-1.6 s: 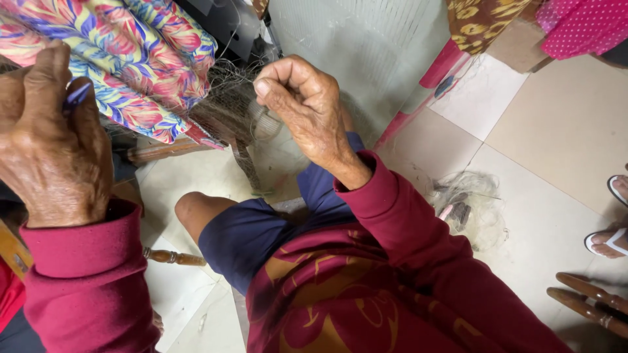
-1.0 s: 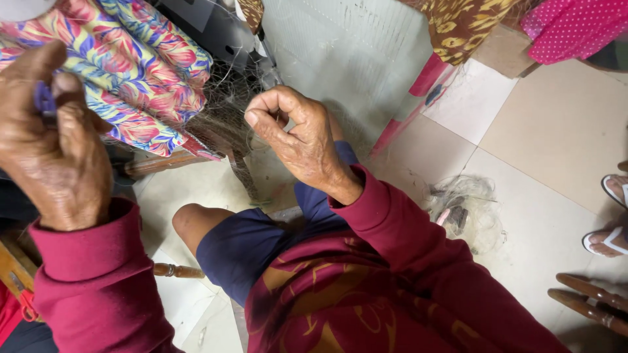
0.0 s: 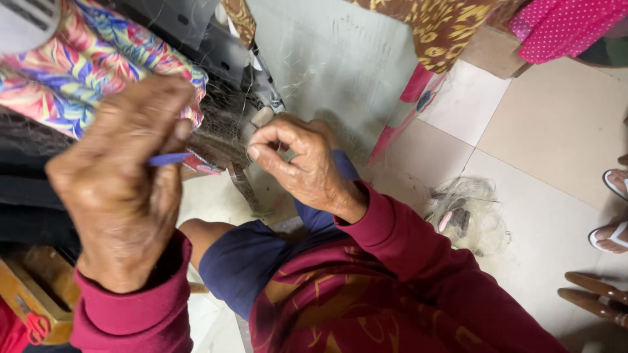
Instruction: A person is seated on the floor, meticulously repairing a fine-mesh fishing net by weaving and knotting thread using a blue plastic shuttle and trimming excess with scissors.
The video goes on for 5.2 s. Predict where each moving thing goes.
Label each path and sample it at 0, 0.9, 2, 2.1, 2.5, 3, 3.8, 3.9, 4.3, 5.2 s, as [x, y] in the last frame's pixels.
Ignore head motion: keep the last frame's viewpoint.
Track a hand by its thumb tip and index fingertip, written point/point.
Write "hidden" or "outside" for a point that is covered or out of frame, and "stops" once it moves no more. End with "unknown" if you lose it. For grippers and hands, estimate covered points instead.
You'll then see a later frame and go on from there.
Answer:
blue plastic netting shuttle: [169, 158] [141, 78] [162, 170] [164, 171] [157, 172] [167, 181] [178, 187] [182, 181] [171, 179] [188, 179]
fine-mesh fishing net: [228, 110] [242, 111] [169, 145] [177, 145] [178, 146] [177, 147] [174, 143] [170, 141] [191, 139] [184, 138]
left hand: [181, 125]/[190, 88] [123, 70]/[112, 14] [142, 153]/[98, 97] [148, 157]/[102, 98] [147, 159]/[91, 112] [153, 172]/[110, 111] [163, 180]/[125, 119] [158, 170]/[129, 116] [155, 172]/[113, 109] [195, 155]/[136, 104]
right hand: [254, 151]/[255, 149] [281, 151]/[283, 152] [169, 119]/[160, 78] [165, 99]/[157, 66] [167, 113]/[165, 117] [198, 94]/[166, 87] [192, 94]/[169, 73] [190, 74]/[162, 60] [212, 93]/[208, 90] [211, 135]/[215, 136]

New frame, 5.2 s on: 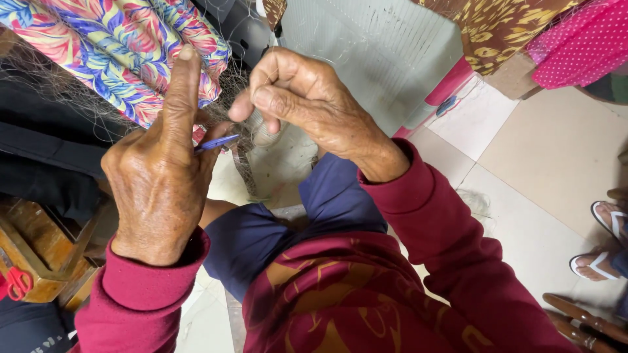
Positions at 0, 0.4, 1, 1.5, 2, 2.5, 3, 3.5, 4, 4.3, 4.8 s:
blue plastic netting shuttle: [217, 143] [222, 150] [228, 159] [215, 159] [234, 172] [241, 158] [241, 148] [228, 151] [198, 144] [169, 153] [175, 164]
fine-mesh fishing net: [226, 98] [226, 100] [225, 111] [229, 100] [239, 92] [243, 101] [252, 100] [242, 102] [226, 114] [210, 122] [197, 121]
left hand: [224, 121]/[184, 51] [231, 130]/[185, 63] [237, 139]/[200, 71] [227, 131]/[171, 80] [230, 139]/[235, 102] [240, 135]/[212, 78] [231, 150]/[242, 78] [242, 151]/[193, 71] [225, 140]/[175, 72] [208, 150]/[154, 79] [217, 154]/[161, 86]
right hand: [261, 99]/[260, 101] [268, 92]/[263, 94] [247, 107]/[240, 105] [277, 114]/[274, 113] [281, 112]/[278, 110] [296, 110]/[292, 111] [290, 115]/[284, 117] [291, 106]/[288, 109] [256, 114]/[255, 111] [242, 107]/[243, 107] [242, 115]/[240, 113]

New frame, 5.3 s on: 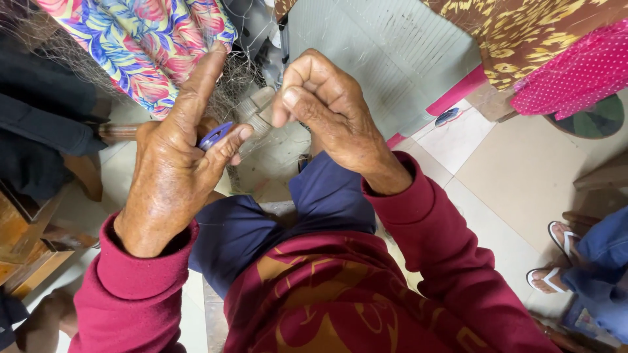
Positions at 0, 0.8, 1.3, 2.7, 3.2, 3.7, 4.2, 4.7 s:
blue plastic netting shuttle: [215, 135] [218, 137] [205, 140] [224, 160] [235, 151] [231, 149] [231, 167] [222, 162]
fine-mesh fishing net: [231, 94] [269, 89] [249, 93] [259, 90] [275, 85] [272, 84] [267, 96] [263, 94]
left hand: [247, 137]/[222, 53] [249, 132]/[223, 49] [239, 131]/[212, 52] [256, 149]/[246, 82] [267, 141]/[246, 69] [265, 138]/[235, 71] [270, 155]/[241, 87] [264, 148]/[229, 86]
right hand: [290, 97]/[285, 97] [323, 88]/[321, 89] [299, 89]/[298, 93] [328, 97]/[324, 98] [332, 107]/[327, 110] [342, 97]/[341, 100] [323, 103]/[320, 103] [328, 107]/[321, 111]

